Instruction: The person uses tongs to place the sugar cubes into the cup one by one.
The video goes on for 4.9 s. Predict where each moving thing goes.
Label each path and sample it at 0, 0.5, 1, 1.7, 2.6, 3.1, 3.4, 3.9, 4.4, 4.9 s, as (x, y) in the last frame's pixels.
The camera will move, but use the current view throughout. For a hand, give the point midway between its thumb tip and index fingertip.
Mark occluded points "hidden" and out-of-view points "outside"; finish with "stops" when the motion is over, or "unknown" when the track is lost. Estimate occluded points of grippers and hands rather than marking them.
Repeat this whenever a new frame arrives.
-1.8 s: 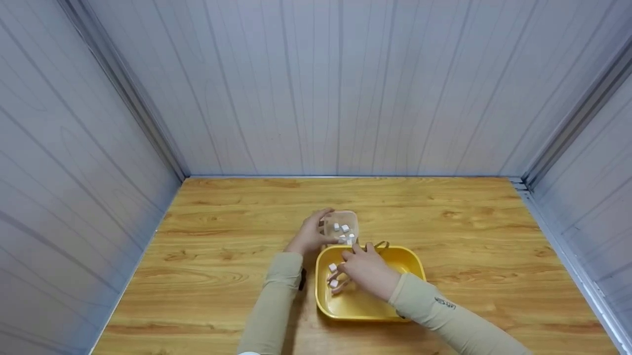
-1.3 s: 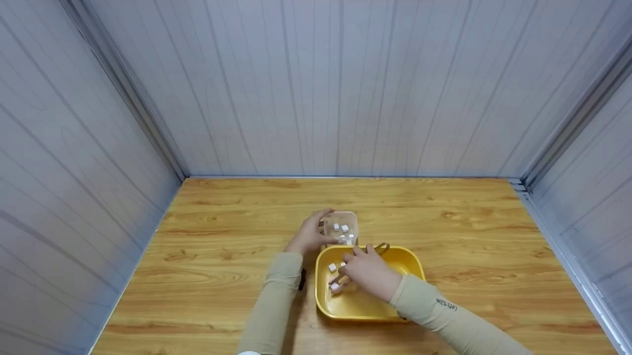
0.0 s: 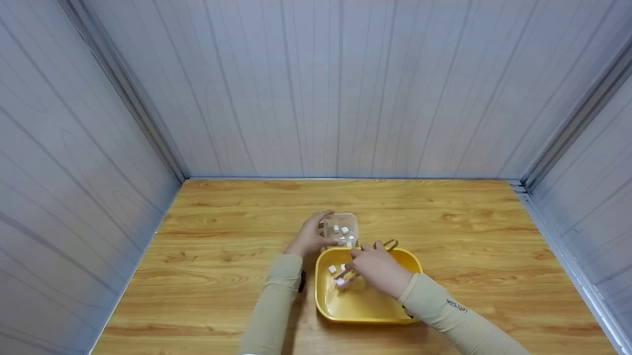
pink-tipped metal tongs: (367, 261) (374, 246) (378, 235) (379, 220) (380, 222) (381, 223) (380, 223) (382, 223) (385, 223) (389, 229)
white sugar cube: (341, 282) (343, 263) (345, 250) (346, 232) stops
right hand: (349, 271) (357, 254) (359, 242) (362, 225) (363, 224) (364, 224) (364, 224) (364, 222) (366, 224) (370, 230)

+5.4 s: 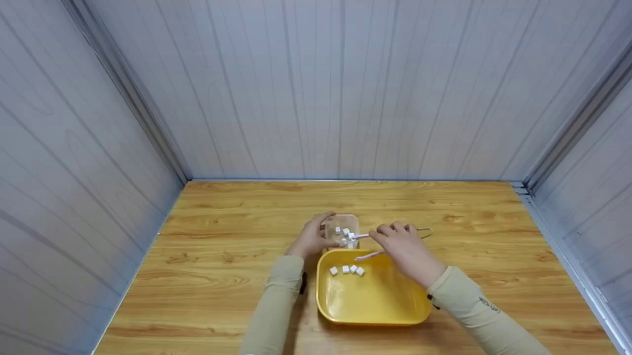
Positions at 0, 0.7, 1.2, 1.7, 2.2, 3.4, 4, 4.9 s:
pink-tipped metal tongs: (392, 240) (391, 248) (389, 256) (391, 258) stops
right hand: (373, 240) (374, 249) (374, 257) (374, 260) (376, 262) (375, 265) stops

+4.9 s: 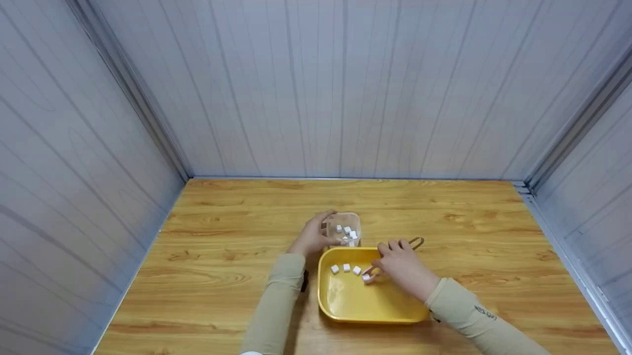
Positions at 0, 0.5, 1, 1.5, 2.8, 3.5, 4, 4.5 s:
pink-tipped metal tongs: (393, 259) (396, 256) (397, 251) (397, 238) (387, 222) stops
white sugar cube: (366, 277) (369, 274) (368, 269) (364, 253) (353, 233) (351, 232) (352, 233) (333, 234)
right hand: (376, 268) (380, 264) (381, 259) (380, 243) (369, 224) stops

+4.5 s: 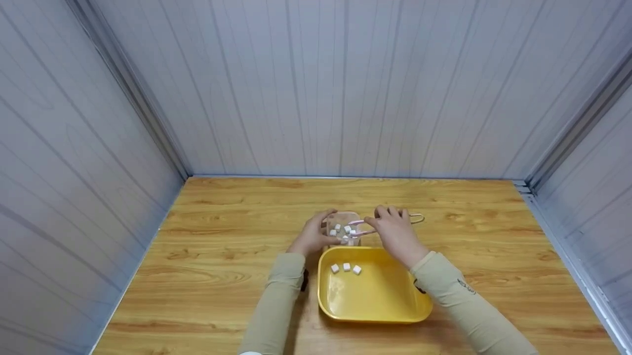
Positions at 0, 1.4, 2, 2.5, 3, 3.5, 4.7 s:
pink-tipped metal tongs: (387, 223) (393, 225) (393, 233) (392, 239) (390, 248) (390, 252) (386, 254)
right hand: (369, 223) (375, 224) (377, 230) (376, 239) (375, 248) (373, 256) (368, 262)

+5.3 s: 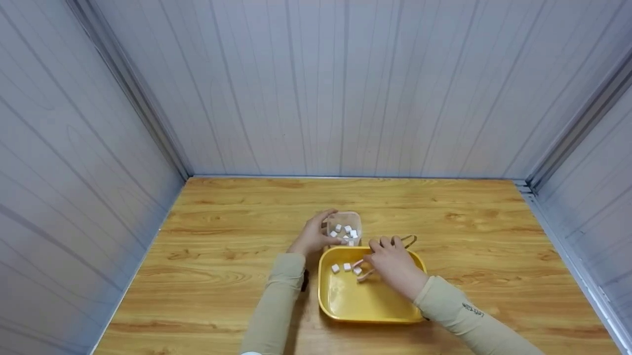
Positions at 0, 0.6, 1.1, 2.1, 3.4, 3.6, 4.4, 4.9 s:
pink-tipped metal tongs: (385, 254) (387, 257) (387, 258) (393, 245) (390, 219) stops
white sugar cube: (357, 270) (360, 276) (360, 276) (361, 260) (354, 231) stops
right hand: (367, 262) (368, 265) (368, 266) (375, 251) (372, 222) stops

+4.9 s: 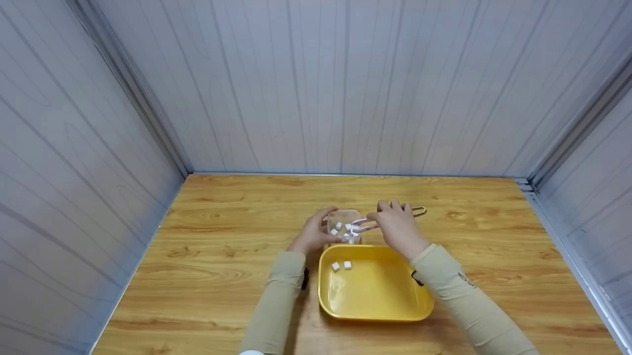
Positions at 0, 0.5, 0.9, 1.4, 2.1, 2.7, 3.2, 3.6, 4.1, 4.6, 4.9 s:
pink-tipped metal tongs: (389, 218) (391, 218) (390, 218) (390, 219) (390, 222) (389, 233) (386, 245) (382, 246) (382, 250) (381, 251) (379, 254)
white sugar cube: (355, 228) (343, 231) stops
right hand: (373, 220) (372, 219) (372, 219) (373, 220) (372, 223) (372, 233) (369, 245) (366, 248) (366, 252) (364, 257) (362, 260)

